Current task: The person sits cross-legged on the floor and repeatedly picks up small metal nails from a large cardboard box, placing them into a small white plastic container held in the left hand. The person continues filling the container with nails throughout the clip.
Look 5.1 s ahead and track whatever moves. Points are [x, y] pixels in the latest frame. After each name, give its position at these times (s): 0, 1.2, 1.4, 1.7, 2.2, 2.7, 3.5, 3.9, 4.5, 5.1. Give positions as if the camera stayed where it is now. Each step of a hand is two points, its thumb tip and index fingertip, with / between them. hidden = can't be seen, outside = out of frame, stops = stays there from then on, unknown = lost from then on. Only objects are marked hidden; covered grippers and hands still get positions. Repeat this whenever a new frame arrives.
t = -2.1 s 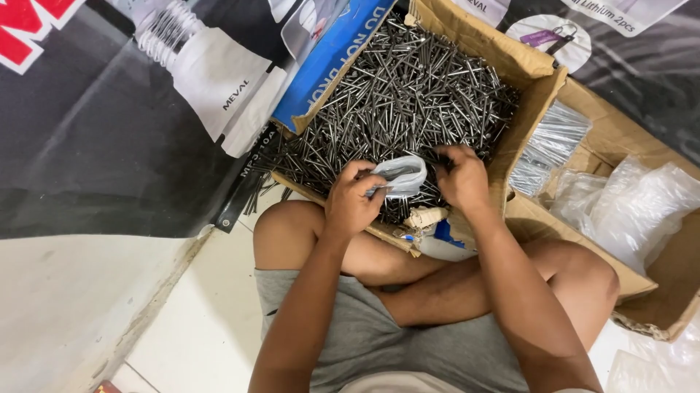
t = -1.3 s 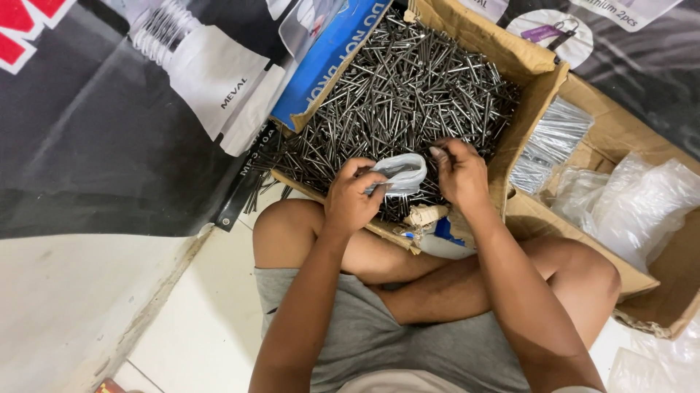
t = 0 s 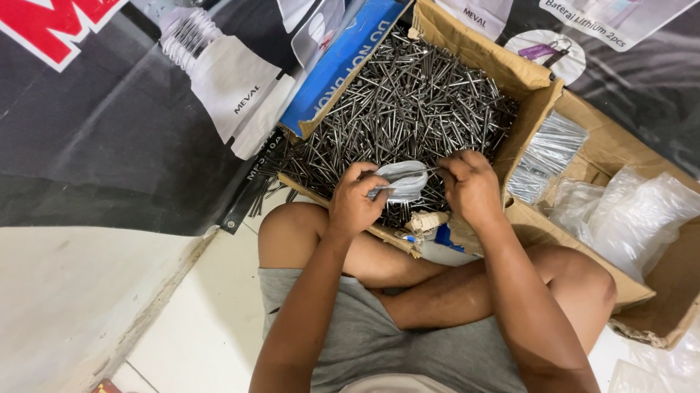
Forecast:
right hand: [438, 170]/[434, 164] [428, 176]/[425, 162] [422, 180]/[419, 167] [414, 183]/[412, 171] [415, 183]/[413, 168] [416, 183]/[413, 169] [439, 179]/[438, 160] [439, 183]/[441, 171] [456, 149]/[454, 140] [430, 168]/[431, 163]

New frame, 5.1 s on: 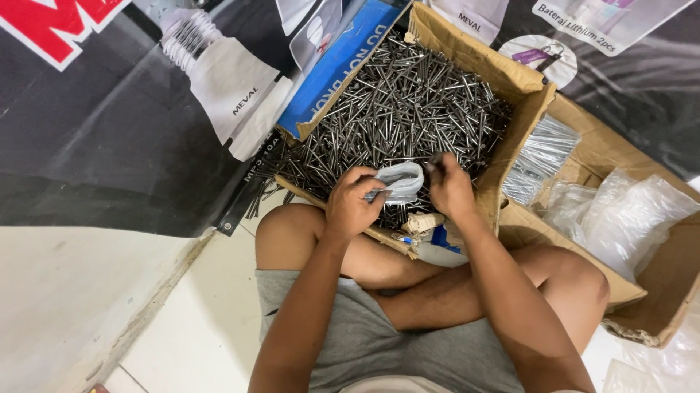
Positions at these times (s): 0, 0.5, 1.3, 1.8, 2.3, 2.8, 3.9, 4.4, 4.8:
right hand: [427, 170]/[428, 165] [430, 173]/[429, 171] [431, 176]/[424, 165] [419, 179]/[411, 170] [417, 179]/[411, 169] [420, 181]/[415, 171] [427, 176]/[425, 164] [427, 188]/[426, 175] [431, 184]/[425, 173]

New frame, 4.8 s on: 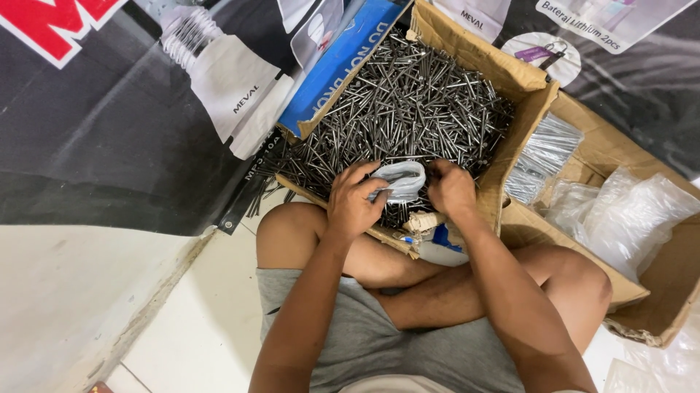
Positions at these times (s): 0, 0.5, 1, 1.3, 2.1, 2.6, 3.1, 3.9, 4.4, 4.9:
metal nail: hidden hidden [425, 160] [422, 164] [414, 175] [408, 178] hidden hidden hidden hidden
right hand: [432, 183]/[427, 172] [437, 175]/[429, 170] [449, 172]/[442, 165] [434, 207]/[427, 199] [437, 180]/[431, 173] [426, 183]/[421, 166] [414, 188]/[410, 173] [417, 184]/[414, 172] [438, 174]/[438, 157] [427, 183]/[426, 162]

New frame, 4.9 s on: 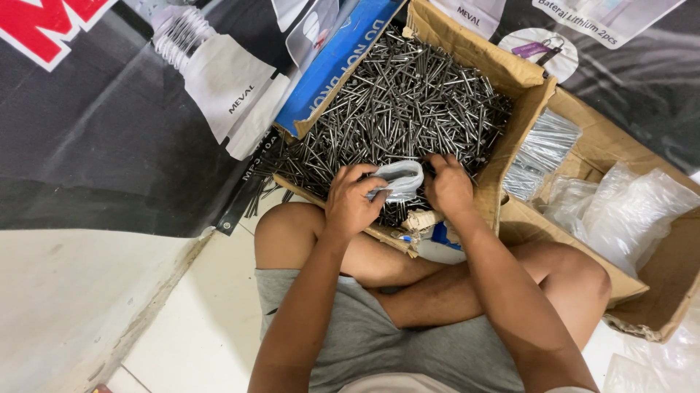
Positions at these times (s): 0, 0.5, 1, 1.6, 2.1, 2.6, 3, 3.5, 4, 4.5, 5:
small white plastic bag: [399, 180] [399, 180] [399, 180] [399, 181] [398, 181] [396, 181] [396, 181] [397, 168] [406, 162] [414, 160] [407, 138]
metal nail: hidden hidden [439, 155] [408, 169] [400, 175] hidden hidden hidden hidden hidden hidden
left hand: [384, 191]/[384, 186] [384, 191]/[383, 186] [384, 189]/[383, 183] [384, 190]/[383, 184] [384, 190]/[384, 184] [383, 190]/[383, 184] [383, 191]/[384, 187] [381, 173]/[389, 162] [385, 166]/[395, 156] [406, 183]/[405, 163] [392, 150]/[399, 150]
right hand: [425, 181]/[424, 160] [428, 178]/[427, 169] [461, 146]/[470, 141] [428, 166]/[434, 157] [415, 174]/[418, 163] [408, 175]/[412, 165] [412, 178]/[416, 163] [412, 162]/[410, 150] [423, 163]/[423, 151] [442, 170]/[441, 153] [442, 160]/[442, 148]

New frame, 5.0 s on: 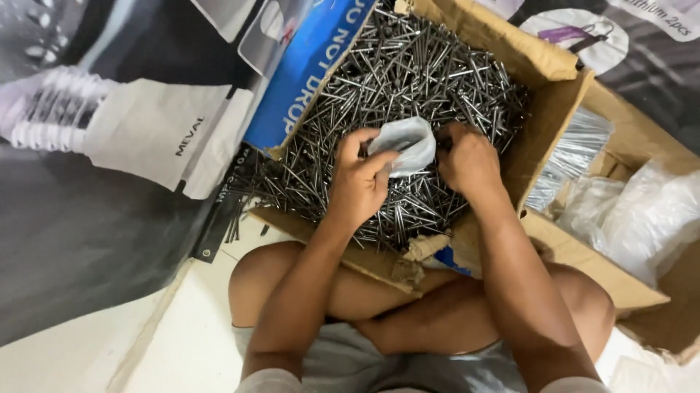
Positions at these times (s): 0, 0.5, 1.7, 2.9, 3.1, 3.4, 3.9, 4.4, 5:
small white plastic bag: [404, 146] [399, 131] [416, 137] [409, 144] [409, 145] [409, 150] [405, 152] [399, 148] [399, 146]
left hand: [385, 160]/[394, 161] [385, 151]/[390, 153] [400, 154]/[400, 143] [395, 167]/[401, 158] [394, 164]/[399, 158] [399, 170]/[405, 165] [398, 179]/[402, 175] [375, 152]/[365, 144] [374, 168]/[379, 158]
right hand: [443, 158]/[443, 143] [479, 133]/[484, 131] [442, 141]/[439, 129] [440, 147]/[436, 134] [440, 148]/[440, 137] [431, 156]/[431, 145] [421, 154]/[428, 145] [426, 150]/[435, 131] [421, 147]/[433, 131]

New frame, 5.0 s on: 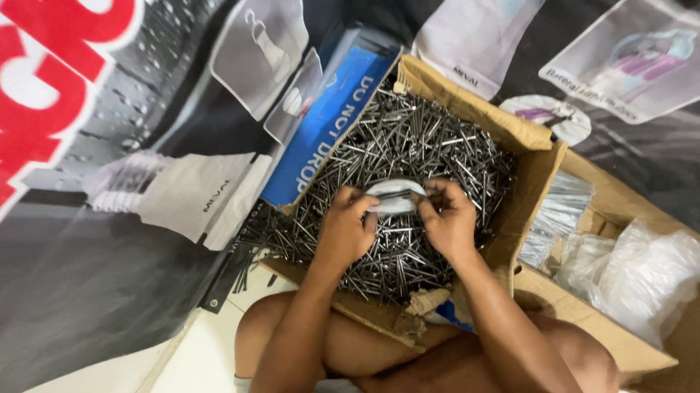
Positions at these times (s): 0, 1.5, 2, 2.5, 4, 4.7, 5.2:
left hand: [373, 216]/[376, 207] [392, 209]/[391, 183] [386, 212]/[394, 206] [376, 220]/[385, 219] [382, 222]/[391, 225] [378, 222]/[385, 223] [380, 221]/[385, 222]
right hand: [414, 196]/[425, 182] [427, 210]/[425, 192] [427, 208]/[424, 191] [419, 202]/[416, 190] [419, 211]/[415, 207] [403, 224]/[397, 199] [402, 220]/[397, 215]

